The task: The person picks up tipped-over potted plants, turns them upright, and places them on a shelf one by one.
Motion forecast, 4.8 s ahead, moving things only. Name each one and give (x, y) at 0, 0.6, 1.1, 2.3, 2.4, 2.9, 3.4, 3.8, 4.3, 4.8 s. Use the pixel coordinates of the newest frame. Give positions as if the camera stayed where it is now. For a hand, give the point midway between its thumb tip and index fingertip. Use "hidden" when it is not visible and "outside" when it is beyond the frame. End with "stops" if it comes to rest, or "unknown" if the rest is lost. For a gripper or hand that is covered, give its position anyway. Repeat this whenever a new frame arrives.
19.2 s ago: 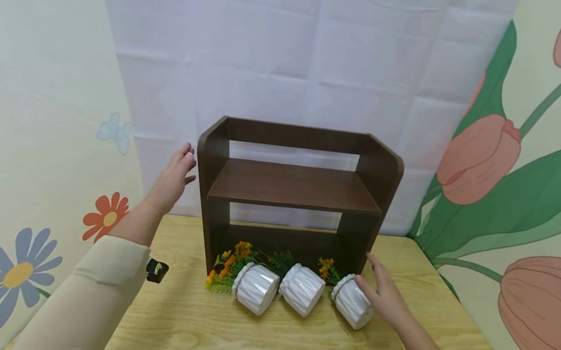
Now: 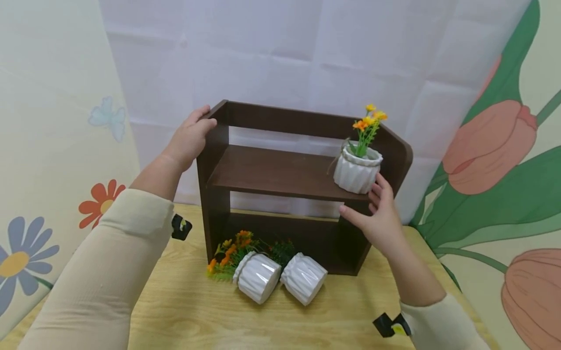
right hand: (351, 189) (329, 215) (314, 233) (294, 258) (293, 260) (288, 264) (286, 267) stops

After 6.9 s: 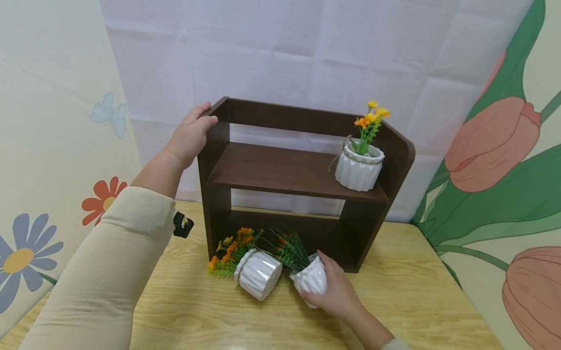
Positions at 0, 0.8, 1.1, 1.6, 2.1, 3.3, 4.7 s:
white ribbed pot with green grass and small red flowers: (310, 279) (313, 280) (315, 281) (317, 282) (320, 284) (326, 287) (323, 289)
right hand: (301, 272) (305, 274) (307, 276) (309, 278) (313, 280) (319, 282) (315, 285)

